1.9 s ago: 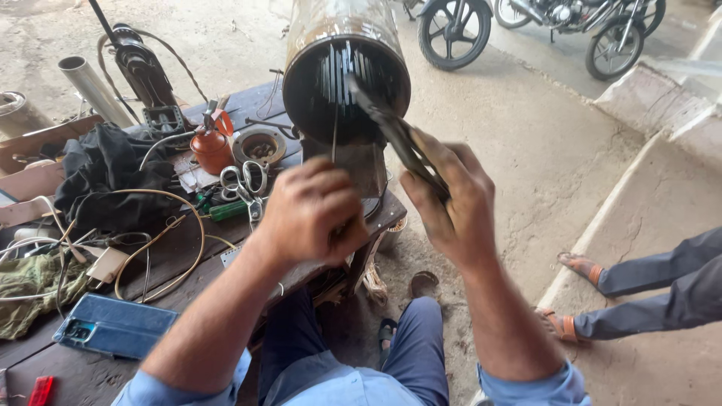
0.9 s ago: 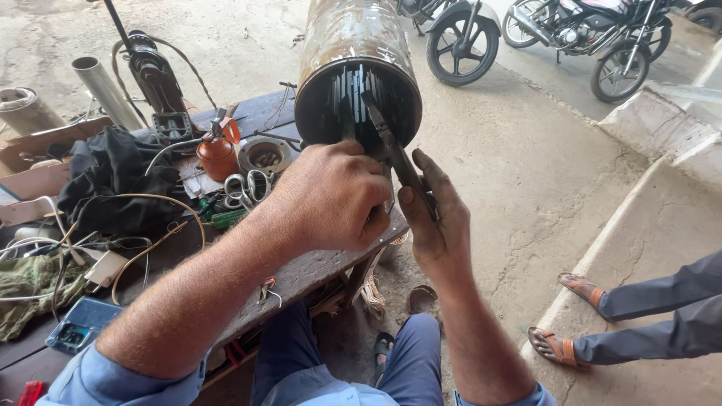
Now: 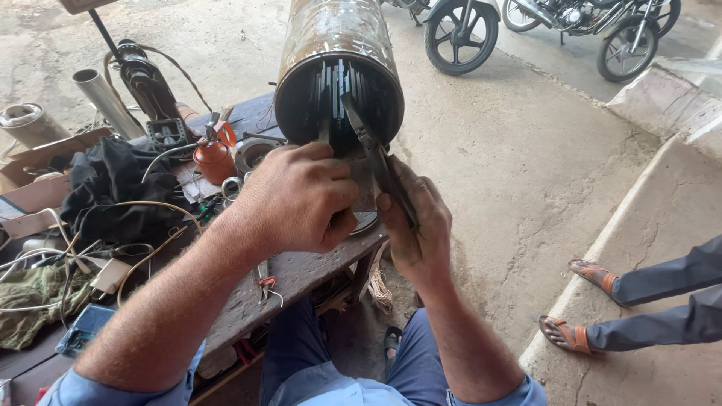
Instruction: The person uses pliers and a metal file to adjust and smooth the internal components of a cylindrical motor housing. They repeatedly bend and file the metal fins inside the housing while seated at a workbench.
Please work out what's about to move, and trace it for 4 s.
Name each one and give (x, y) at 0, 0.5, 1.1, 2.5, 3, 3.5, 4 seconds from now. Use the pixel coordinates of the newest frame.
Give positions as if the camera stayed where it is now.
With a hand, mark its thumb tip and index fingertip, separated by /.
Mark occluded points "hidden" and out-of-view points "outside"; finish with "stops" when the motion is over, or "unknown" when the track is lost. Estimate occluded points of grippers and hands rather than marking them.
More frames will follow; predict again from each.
pliers with dark handles: (372, 150) (391, 139) (366, 141) (451, 145) (390, 156) (384, 190) (412, 199)
flat metal file: (325, 135) (327, 124) (314, 138) (305, 196) hidden hidden hidden
left hand: (347, 213)/(331, 204) (348, 209)/(332, 198) (337, 220)/(317, 213) (315, 270)/(286, 280) (350, 174)/(340, 169) (339, 170)/(329, 163) (343, 159)/(332, 159)
right hand: (388, 196)/(395, 160) (392, 189)/(401, 148) (373, 183)/(382, 141) (416, 186)/(474, 138) (377, 198)/(409, 153) (372, 229)/(402, 185) (395, 237)/(432, 197)

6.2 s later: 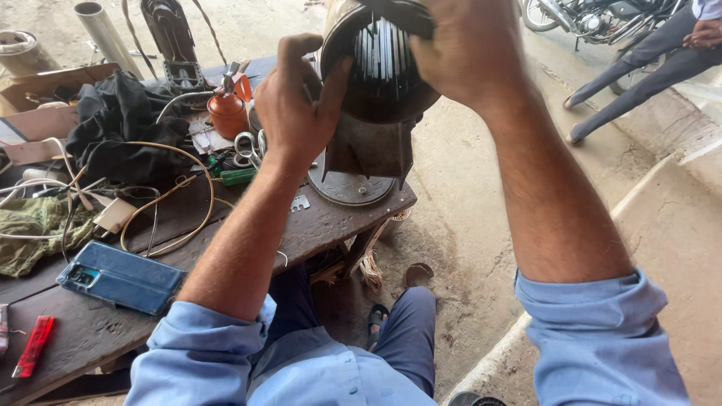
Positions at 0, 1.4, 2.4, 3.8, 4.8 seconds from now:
pliers with dark handles: (406, 14) (453, 71) (452, 84) (407, 117) (404, 108)
flat metal file: hidden (392, 97) (384, 126) (372, 98) (362, 69)
left hand: (337, 61)/(317, 53) (439, 135)/(412, 143) (422, 187)/(395, 197) (397, 165)/(385, 168) (381, 138)/(367, 137)
right hand: (407, 15)/outside (464, 108)/(479, 55) (467, 121)/(486, 78) (425, 149)/(441, 107) (421, 144)/(438, 102)

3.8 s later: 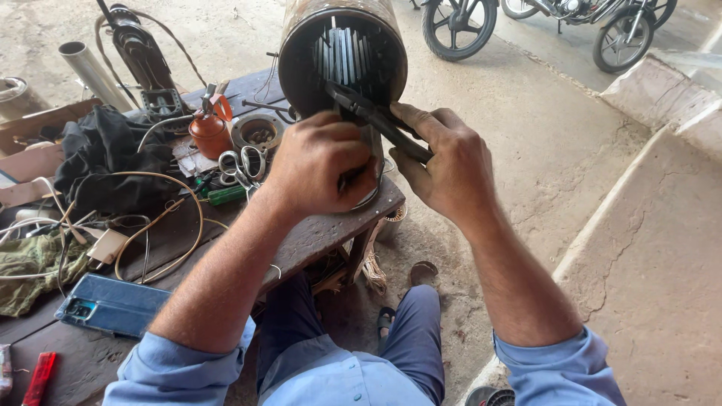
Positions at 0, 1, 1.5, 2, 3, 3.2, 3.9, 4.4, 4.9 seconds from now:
pliers with dark handles: (376, 118) (372, 110) (372, 105) (398, 116) (437, 152) (422, 171) (412, 198) (406, 203) (403, 206)
flat metal file: (336, 104) (326, 77) (324, 86) (325, 101) (328, 133) (325, 143) (334, 132) (325, 140) (330, 130)
left hand: (369, 166)/(359, 170) (354, 141)/(339, 142) (349, 150)/(334, 152) (359, 124)/(338, 130) (342, 190)/(323, 202) (338, 209)/(322, 214) (357, 193)/(343, 195) (349, 191)/(330, 200) (345, 195)/(332, 195)
right hand: (398, 148)/(407, 105) (394, 143)/(404, 100) (383, 144)/(401, 96) (402, 149)/(425, 110) (436, 194)/(454, 153) (423, 214)/(443, 174) (410, 229)/(429, 192) (405, 236)/(422, 199) (402, 234)/(418, 201)

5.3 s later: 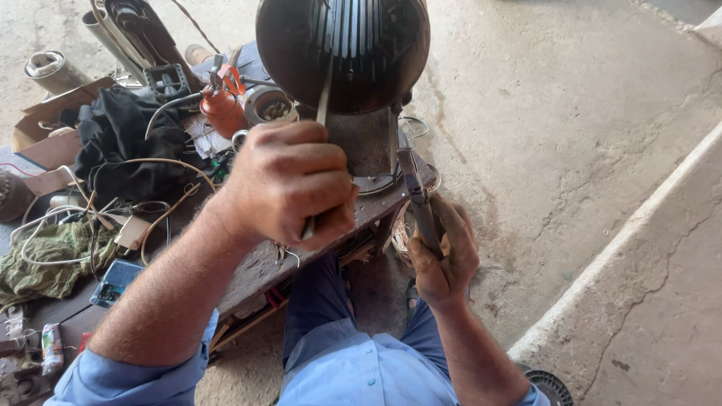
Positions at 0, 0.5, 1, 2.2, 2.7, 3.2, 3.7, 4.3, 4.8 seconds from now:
pliers with dark handles: (419, 203) (421, 205) (440, 229) (423, 218) (416, 219) (343, 248) (313, 209) (299, 213) (299, 213)
flat metal file: (323, 115) (326, 93) (305, 131) (314, 135) (314, 131) (318, 120) (269, 180) (353, 205) (330, 211)
left hand: (344, 189)/(324, 194) (342, 165)/(326, 168) (336, 217)/(319, 220) (337, 225)/(323, 228) (336, 221)/(320, 225) (343, 203)/(328, 203) (299, 255)/(271, 269) (249, 193)/(281, 226) (152, 172)/(257, 164)
right hand: (414, 239)/(437, 198) (416, 242)/(437, 198) (436, 274)/(455, 223) (424, 254)/(437, 212) (418, 256)/(431, 216) (343, 253)/(338, 229) (294, 228)/(294, 195) (423, 222)/(403, 217) (434, 231)/(417, 225)

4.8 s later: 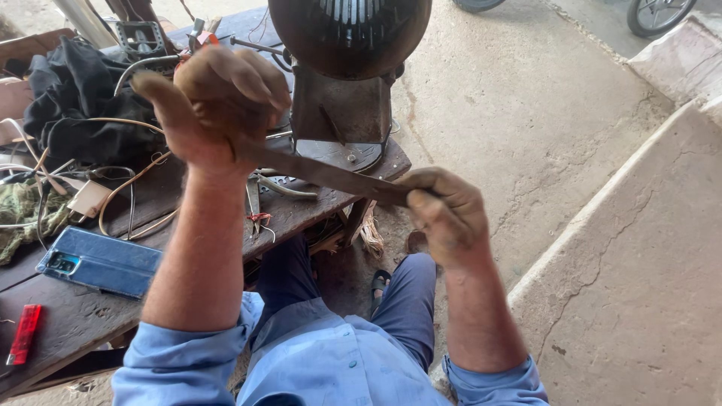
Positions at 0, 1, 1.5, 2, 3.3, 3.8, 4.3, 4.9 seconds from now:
flat metal file: (322, 173) (414, 121) (422, 36) hidden (391, 26) (410, 27) (431, 29) (442, 48)
cylindrical motor housing: (350, 23) (378, 23) (366, 24) (369, 29) (369, 19) (358, 30) (372, 31) (358, 27)
left hand: (167, 96)/(265, 107) (317, 20)/outside (309, 13)/(305, 2) (322, 22)/outside (322, 12)/outside (322, 19)/outside (323, 19)/outside (318, 22)/(310, 14)
right hand: (418, 195)/(403, 190) (429, 167)/(443, 143) (448, 51)/(440, 40) (398, 13)/(401, 23) (407, 43)/(402, 28) (385, 14)/(387, 39) (452, 33)/(445, 57) (393, 14)/(395, 11)

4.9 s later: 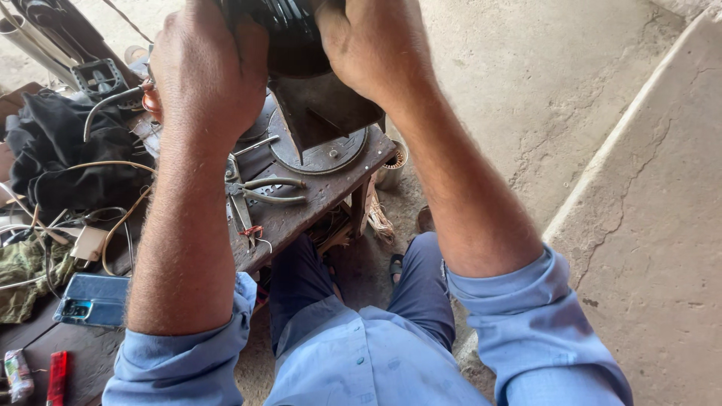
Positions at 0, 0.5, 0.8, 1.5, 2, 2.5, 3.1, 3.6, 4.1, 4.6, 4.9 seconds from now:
flat metal file: (365, 29) (380, 44) (389, 52) (357, 74) (325, 42) (317, 45) (373, 96) (354, 81) (334, 36) (374, 93) (370, 89)
cylindrical motor housing: (288, 23) (296, 14) (313, 15) (313, 18) (308, 24) (310, 17) stops
left hand: (241, 28)/(233, 21) (252, 24)/(236, 10) (257, 29)/(242, 7) (255, 28)/(239, 18) (254, 31)/(241, 24) (251, 29)/(238, 20) (257, 27)/(242, 23) (255, 28)/(242, 21) (253, 27)/(238, 15) (256, 30)/(242, 22) (255, 27)/(241, 26)

